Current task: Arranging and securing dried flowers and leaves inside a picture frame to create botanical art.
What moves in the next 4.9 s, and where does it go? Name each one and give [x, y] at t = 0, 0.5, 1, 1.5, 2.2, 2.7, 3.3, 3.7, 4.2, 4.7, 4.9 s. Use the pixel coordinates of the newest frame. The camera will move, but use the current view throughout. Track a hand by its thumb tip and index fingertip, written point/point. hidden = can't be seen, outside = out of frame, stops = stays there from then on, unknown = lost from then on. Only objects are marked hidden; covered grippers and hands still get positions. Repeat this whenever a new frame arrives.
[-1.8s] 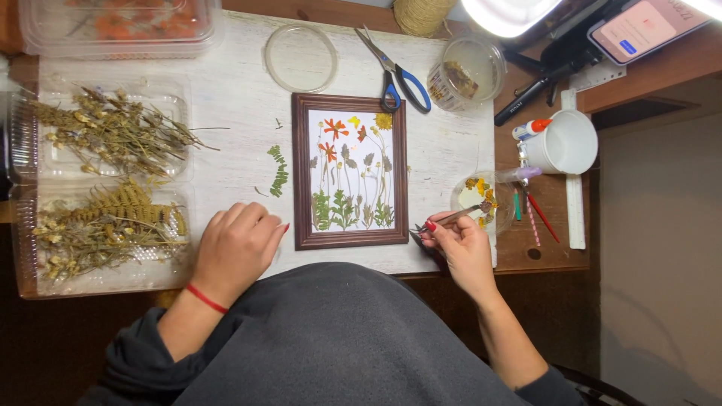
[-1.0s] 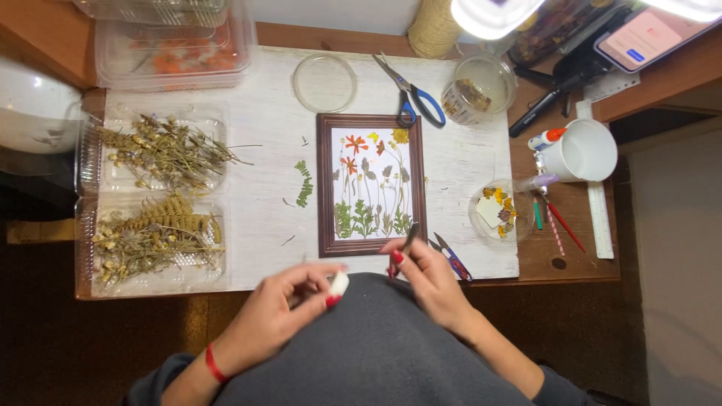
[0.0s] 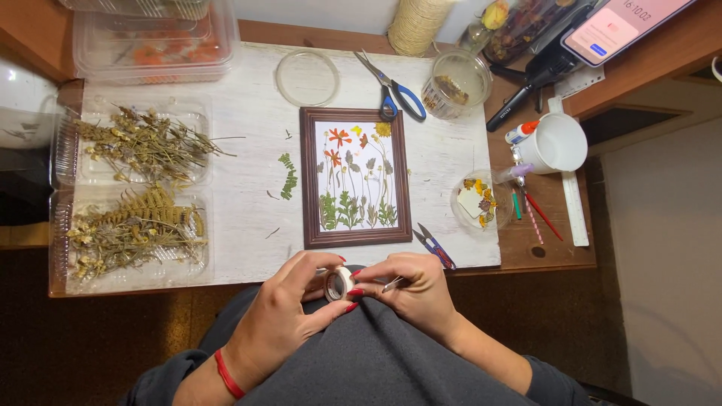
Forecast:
small roll of white tape: [338, 284] [338, 289] [336, 285] [336, 286] [327, 280] [325, 280] [324, 281] [321, 279] [324, 272] [327, 268] [331, 269]
metal tweezers: [393, 284] [377, 273] [372, 268] [366, 277] [365, 148] [357, 150] [348, 157] [356, 144] [403, 215] [427, 234] [442, 233]
left hand: [350, 304]/[344, 267] [346, 310]/[347, 278] [346, 305]/[339, 273] [344, 298]/[347, 275] [334, 290]/[340, 272] [333, 292]/[339, 273] [333, 293]/[338, 273] [329, 291]/[336, 270] [327, 280]/[335, 262] stops
right hand: [361, 291]/[360, 276] [359, 289]/[361, 284] [356, 287]/[358, 281] [349, 281]/[359, 273] [377, 162]/[374, 154] [371, 165]/[369, 156] [370, 163]/[365, 159] [368, 161]/[367, 149] [414, 211]/[403, 232] [448, 243]/[445, 235] [456, 247]/[456, 238]

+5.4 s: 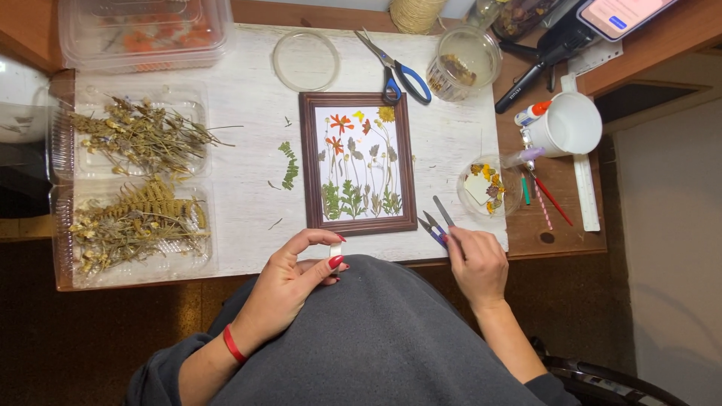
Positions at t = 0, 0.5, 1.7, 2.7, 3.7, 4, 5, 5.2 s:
small roll of white tape: [335, 254] [335, 255] [334, 257] [332, 256] [254, 215] [258, 215] [271, 216] [271, 216]
purple thread snips: [435, 231] [450, 227] [360, 247] [351, 251] [426, 236] [434, 241] [449, 225] [449, 225]
left hand: [334, 261]/[342, 244] [334, 262]/[342, 244] [335, 263]/[343, 243] [334, 263]/[342, 243] [282, 228]/[288, 203] [274, 224]/[285, 191] [325, 244]/[350, 219] [355, 264]/[371, 223]
right hand: [448, 237]/[453, 229] [460, 240]/[458, 226] [357, 252]/[365, 241] [351, 252]/[362, 243] [429, 240]/[435, 226] [434, 247]/[443, 235] [444, 229]/[449, 226] [413, 234]/[397, 226]

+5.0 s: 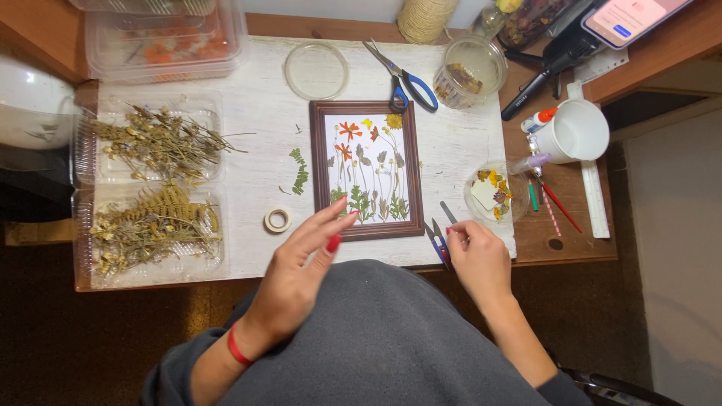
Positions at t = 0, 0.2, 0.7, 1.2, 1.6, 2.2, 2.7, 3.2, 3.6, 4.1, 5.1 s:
metal tweezers: [450, 215] [450, 215] [450, 215] [450, 215] [450, 215] [450, 215] [450, 215] [454, 223] [456, 222] [465, 188] [434, 201]
left hand: [332, 243]/[357, 220] [362, 262]/[377, 223] [370, 275]/[385, 223] [370, 274]/[385, 223] [370, 273]/[384, 225] [363, 266]/[383, 222] [328, 227]/[355, 207] [321, 211]/[352, 201] [312, 211]/[351, 202] [314, 212]/[353, 200] [318, 224]/[373, 209]
right hand: [451, 232]/[455, 230] [419, 235]/[404, 228] [399, 233]/[378, 229] [399, 232]/[378, 228] [398, 231]/[376, 227] [394, 230]/[375, 228] [454, 229]/[454, 224] [458, 230]/[459, 226] [460, 233]/[470, 232] [455, 201]/[454, 191] [404, 212]/[404, 201]

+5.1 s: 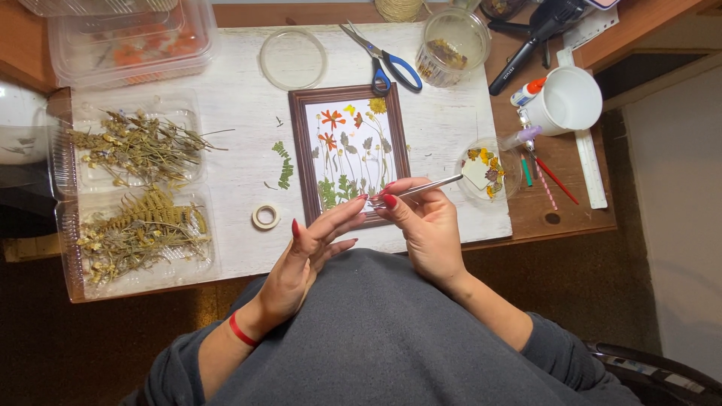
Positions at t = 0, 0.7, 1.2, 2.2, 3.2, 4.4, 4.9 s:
metal tweezers: [420, 188] [418, 189] [414, 193] [401, 178] [372, 151] stops
left hand: [296, 224]/[357, 201] [298, 222]/[357, 204] [306, 224]/[357, 201] [366, 225]/[365, 210] [360, 219]/[361, 205] stops
right hand: [390, 201]/[389, 191] [388, 201]/[388, 195] [386, 206]/[388, 199] [390, 187]/[388, 184] [368, 165]/[367, 163] [372, 169]/[370, 167] [374, 170]/[371, 168]

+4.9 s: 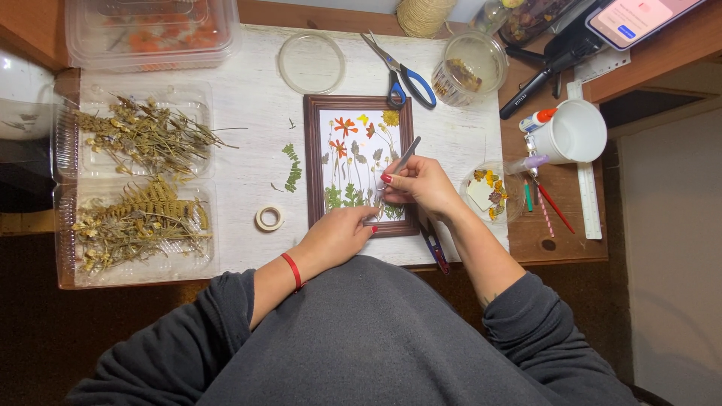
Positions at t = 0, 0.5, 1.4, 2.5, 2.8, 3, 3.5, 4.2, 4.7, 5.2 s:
metal tweezers: [400, 164] [429, 168] [421, 168] [421, 176] [422, 175] [421, 175] [429, 176] [417, 171] [415, 170] [421, 171]
left hand: [371, 230]/[375, 212] [381, 223]/[384, 190] [386, 237]/[383, 198] [386, 241]/[379, 205] [385, 240]/[379, 206] [386, 239]/[379, 207] [379, 209]/[379, 204] [372, 196]/[379, 205] [371, 200]/[380, 197] [374, 205]/[388, 208]
right hand: [389, 178]/[386, 176] [414, 179]/[412, 174] [406, 179]/[411, 171] [404, 188]/[413, 180] [405, 186]/[412, 179] [404, 187]/[412, 179] [411, 186]/[419, 178] [402, 180]/[406, 172] [401, 180]/[404, 171] [407, 181]/[410, 173]

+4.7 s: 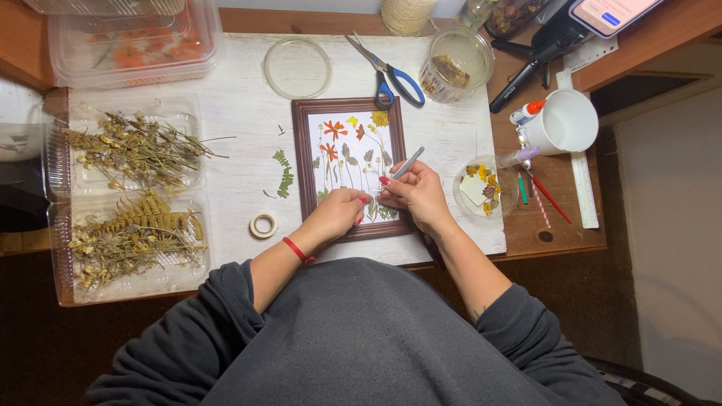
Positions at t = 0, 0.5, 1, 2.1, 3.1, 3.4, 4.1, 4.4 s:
metal tweezers: [402, 170] [408, 171] [410, 175] [398, 174] [393, 177] stops
right hand: [389, 181]/[392, 172] [395, 181]/[397, 174] [394, 188]/[400, 179] [384, 189]/[392, 178] [384, 195]/[389, 183] stops

